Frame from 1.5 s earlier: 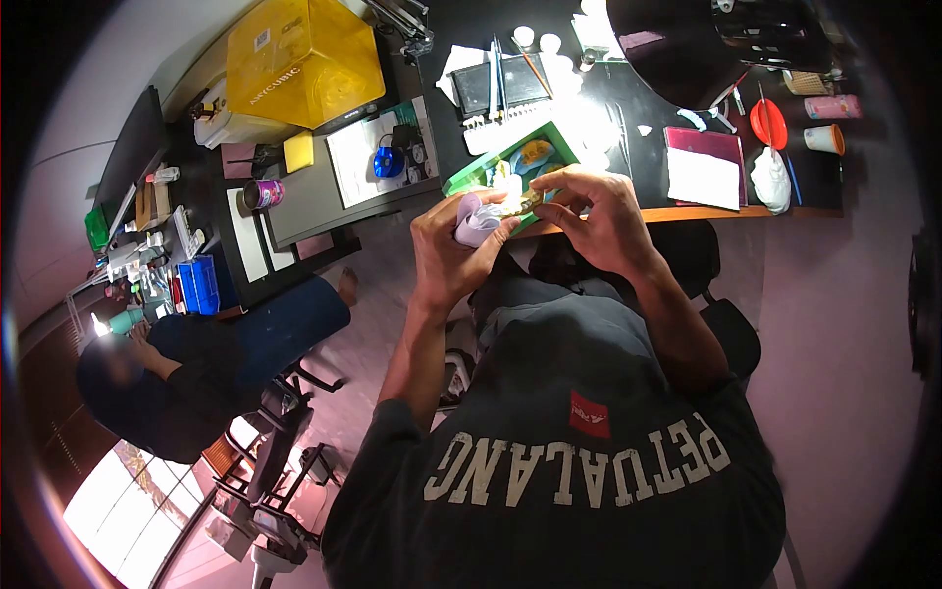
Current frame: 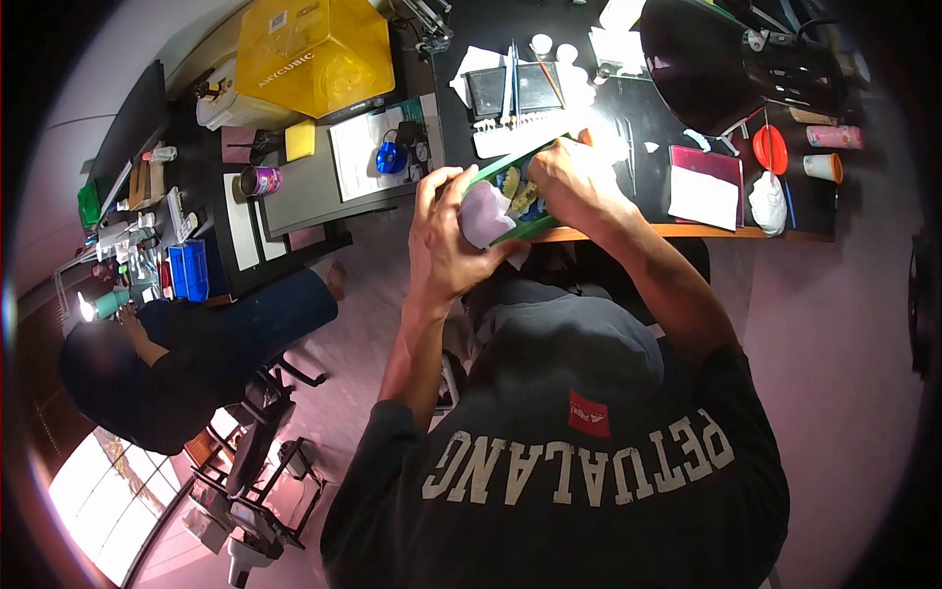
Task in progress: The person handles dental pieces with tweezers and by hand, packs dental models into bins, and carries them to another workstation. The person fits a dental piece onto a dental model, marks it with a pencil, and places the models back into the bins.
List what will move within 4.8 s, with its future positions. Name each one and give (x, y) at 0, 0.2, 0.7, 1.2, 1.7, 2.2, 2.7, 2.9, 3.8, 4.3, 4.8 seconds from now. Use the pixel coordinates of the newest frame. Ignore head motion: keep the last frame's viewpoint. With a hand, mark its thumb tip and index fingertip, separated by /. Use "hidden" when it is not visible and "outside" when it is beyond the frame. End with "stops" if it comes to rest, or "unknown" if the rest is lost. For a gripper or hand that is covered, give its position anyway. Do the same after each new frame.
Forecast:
green plastic bin with yellow dental models: (515, 190) (515, 190) (515, 190) (545, 183) (454, 171) (399, 207) (388, 227) (384, 229) (358, 262) (416, 385) (469, 500)
green plastic bin with pinkish dental models: hidden hidden hidden hidden (562, 193) (517, 191) (511, 197) (508, 198) (484, 213) (481, 286) (457, 504)
white paper slip: (484, 214) (489, 205) (530, 189) (547, 185) (445, 177) (379, 214) (366, 236) (363, 239) (337, 277) (406, 409) (474, 518)
yellow dental model: (524, 197) (533, 198) (572, 188) hidden hidden hidden hidden hidden hidden hidden hidden
left hand: (516, 244)/(476, 168) (523, 240)/(458, 148) (508, 213)/(517, 190) (544, 234)/(543, 169) (466, 222)/(434, 166) (408, 246)/(370, 210) (396, 264)/(358, 235) (393, 266)/(356, 238) (366, 302)/(309, 274) (438, 410)/(374, 416) (494, 511)/(465, 530)
right hand: (552, 176)/(543, 176) (562, 184)/(552, 178) (640, 217)/(627, 204) (632, 210)/(635, 202) (629, 207)/(634, 208) (524, 217)/(525, 210) (508, 212)/(514, 210) (510, 218)/(516, 212) (540, 233)/(476, 174) (530, 276)/(461, 247) (483, 477)/(429, 489)

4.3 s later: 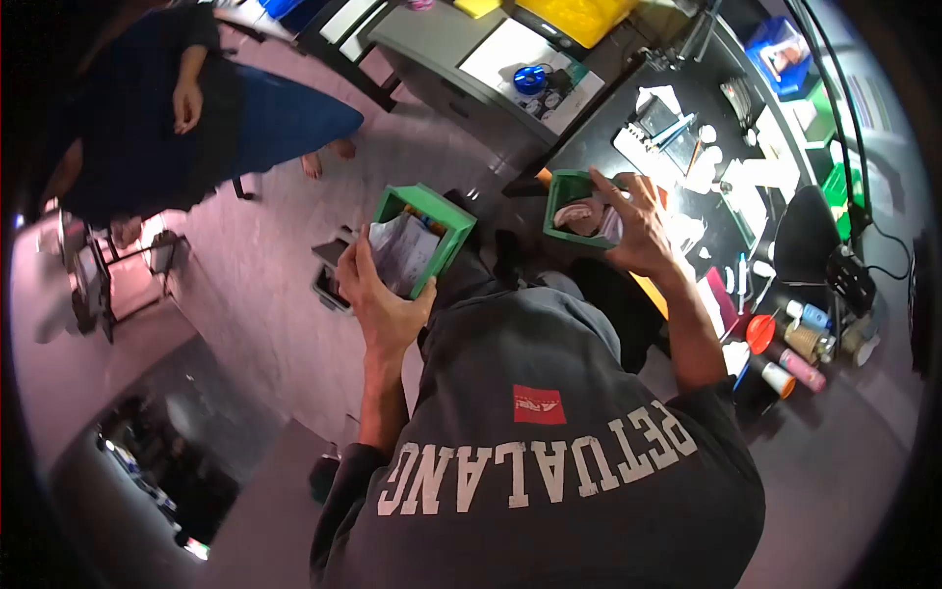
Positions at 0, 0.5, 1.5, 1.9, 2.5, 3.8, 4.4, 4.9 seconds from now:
green plastic bin with yellow dental models: (421, 240) (325, 417) (273, 502) (239, 491) (236, 484) (197, 454) (206, 483) (227, 510)
green plastic bin with pinkish dental models: (587, 209) (341, 397) (243, 492) (211, 483) (214, 443) (175, 428) (188, 466) (209, 495)
white paper slip: (402, 250) (326, 427) (277, 505) (242, 494) (239, 483) (199, 454) (207, 484) (228, 510)
left hand: (424, 280)/(367, 228) (354, 434)/(305, 434) (277, 498)/(279, 513) (242, 486)/(243, 501) (240, 474)/(242, 493) (196, 443)/(203, 463) (204, 475)/(212, 491) (221, 502)/(234, 516)
right hand: (602, 242)/(594, 172) (387, 387)/(326, 359) (254, 476)/(231, 471) (220, 471)/(202, 465) (219, 430)/(205, 435) (179, 415)/(175, 425) (191, 457)/(187, 460) (209, 483)/(210, 492)

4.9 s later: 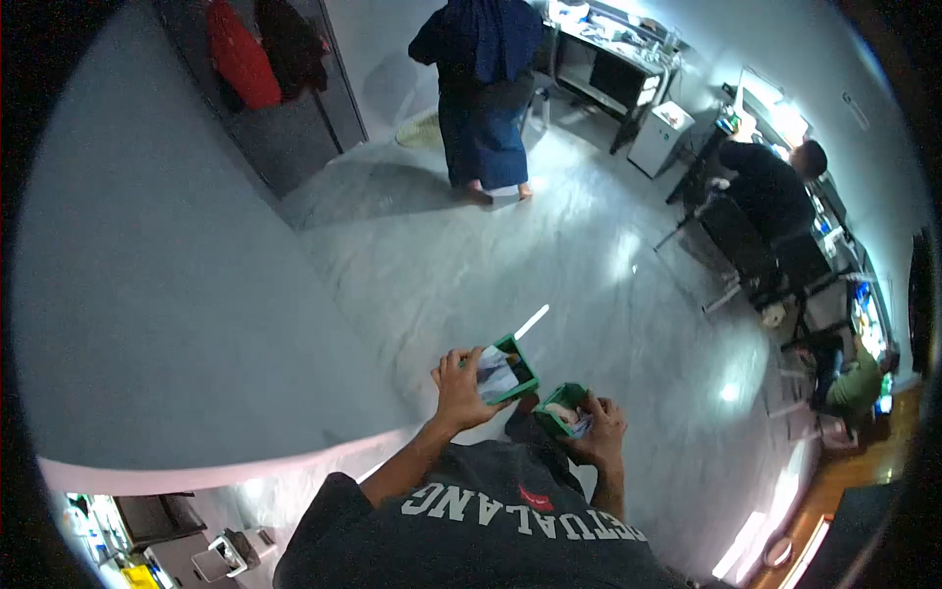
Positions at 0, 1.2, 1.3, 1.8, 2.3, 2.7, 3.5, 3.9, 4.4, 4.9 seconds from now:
green plastic bin with yellow dental models: (503, 371) (608, 89) (608, 88) (593, 59) (598, 35) stops
green plastic bin with pinkish dental models: (567, 414) (635, 134) (635, 126) (624, 71) (625, 51) (623, 39) (628, 43) (624, 44) stops
white paper slip: (495, 373) (605, 89) (604, 88) (589, 58) (595, 35) stops
left hand: (511, 402)/(483, 347) (613, 101)/(599, 80) (613, 98)/(596, 79) (599, 65)/(580, 53) (600, 40)/(589, 30) stops
right hand: (564, 437)/(592, 392) (642, 130)/(645, 116) (643, 121)/(643, 108) (631, 68)/(627, 56) (630, 47)/(626, 38) (630, 35)/(622, 27) (632, 39)/(621, 34) (627, 39)/(616, 35) (626, 40)/(614, 35) (625, 31)/(619, 28)

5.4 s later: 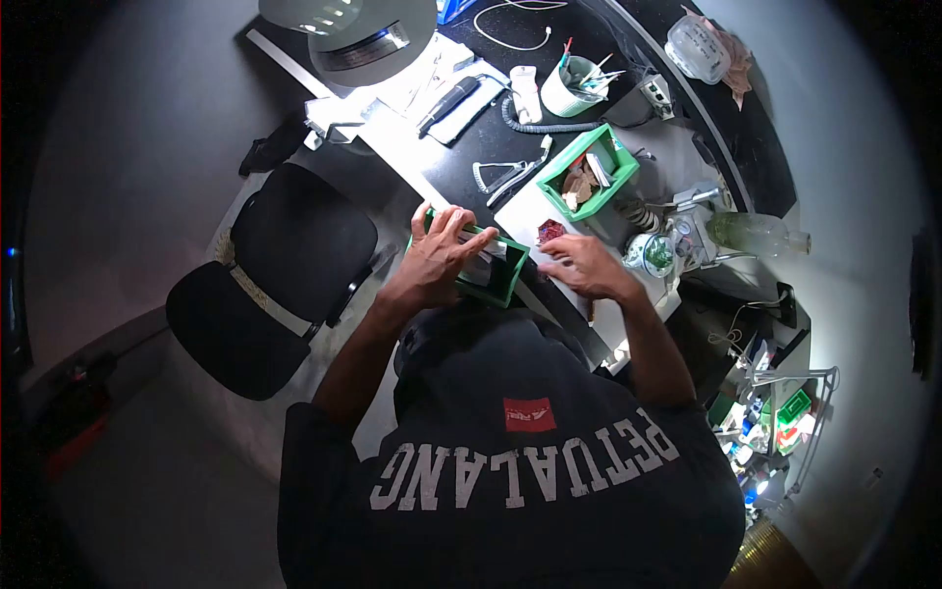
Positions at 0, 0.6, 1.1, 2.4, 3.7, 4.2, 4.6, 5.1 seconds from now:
green plastic bin with yellow dental models: (481, 262) (490, 263) (503, 264) (513, 221) (505, 231) stops
white paper slip: (481, 259) (495, 257) (508, 263) (515, 218) (489, 274) (494, 291) (500, 263) (493, 261)
left hand: (459, 291)/(496, 232) (456, 265)/(522, 241) (468, 263)/(514, 219) (507, 242)/(498, 226) (476, 283)/(482, 268) (482, 299)/(485, 293) (467, 285)/(458, 277) (470, 270)/(459, 272)
right hand: (545, 266)/(550, 255) (533, 263)/(539, 258) (538, 293)/(547, 286) (510, 275)/(524, 269) (517, 293)/(498, 268) (517, 307)/(498, 290) (529, 272)/(520, 262) (481, 269)/(493, 242)

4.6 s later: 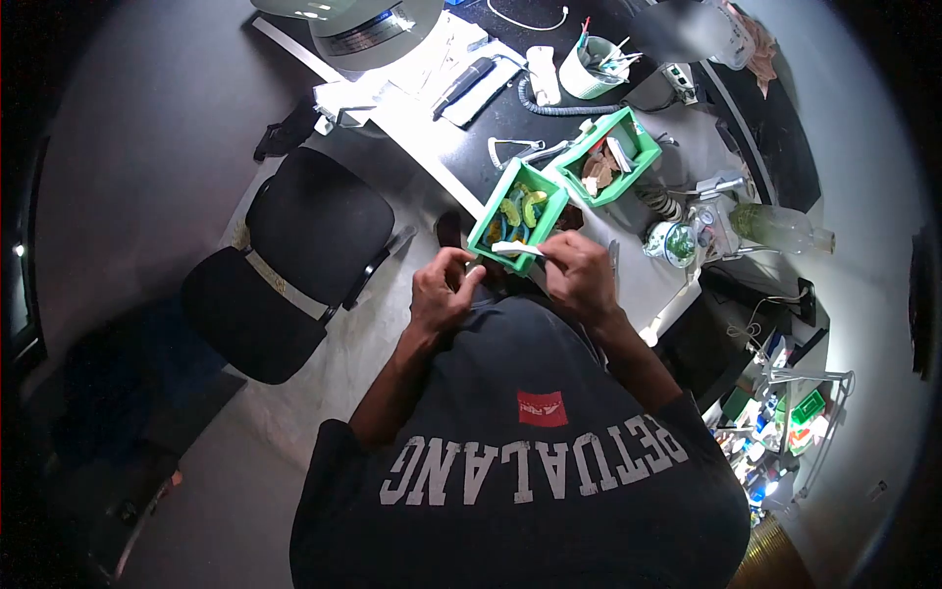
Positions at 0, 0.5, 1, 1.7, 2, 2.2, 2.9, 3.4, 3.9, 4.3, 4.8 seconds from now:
small dental model with white teeth: (590, 186) (590, 186) (590, 186) (591, 185) (591, 184) (591, 183) (608, 185) (524, 211) (472, 227) (466, 229) (470, 219)
left hand: (482, 272)/(472, 264) (486, 256)/(474, 258) (492, 239)/(485, 226) (489, 237)/(486, 225) (483, 234)/(482, 223) (482, 233)/(481, 222) (530, 217)/(529, 207) (530, 209)/(532, 192) (460, 207)/(462, 193) (454, 206)/(456, 193) (463, 210)/(463, 192)
right hand: (546, 260)/(537, 249) (497, 257)/(509, 228) (596, 199)/(598, 191) (592, 194)/(607, 167) (593, 192)/(605, 174) (592, 193)/(604, 172) (610, 204)/(624, 196) (590, 209)/(591, 205) (597, 166)/(599, 174) (594, 162)/(600, 174) (597, 176)/(605, 176)

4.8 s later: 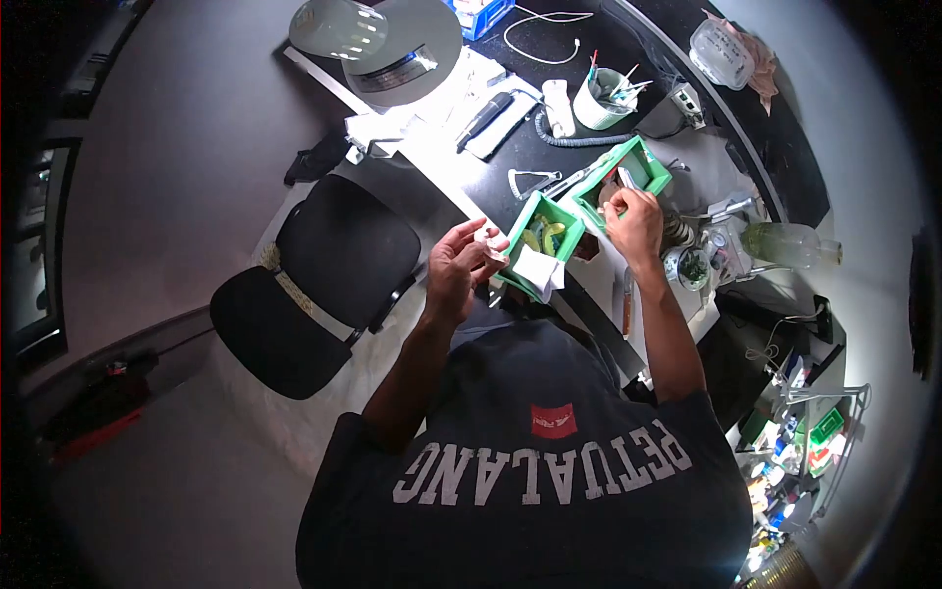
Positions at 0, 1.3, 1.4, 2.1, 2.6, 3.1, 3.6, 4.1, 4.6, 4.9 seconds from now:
small dental model with white teeth: (490, 246) (537, 214) (537, 214) (548, 215) (545, 214) (544, 217) (546, 216) (538, 219) (550, 243) (537, 250)
small pinkish dental piece: (603, 211) (558, 236) (558, 237) (564, 237) (563, 236) (557, 238) (557, 241) (550, 239) (531, 228) (522, 235)
left hand: (483, 237)/(484, 221) (544, 220)/(538, 200) (543, 220)/(538, 200) (545, 219)/(549, 199) (540, 218)/(547, 201) (543, 223)/(545, 205) (550, 227)/(548, 203) (542, 224)/(538, 204) (537, 245)/(523, 216) (531, 259)/(512, 226)
right hand: (609, 204)/(616, 203) (568, 235)/(573, 232) (565, 235)/(570, 233) (572, 237)/(569, 230) (571, 238)/(566, 232) (567, 235)/(561, 232) (567, 240)/(562, 237) (558, 245)/(557, 234) (555, 259)/(548, 244) (542, 266)/(536, 255)

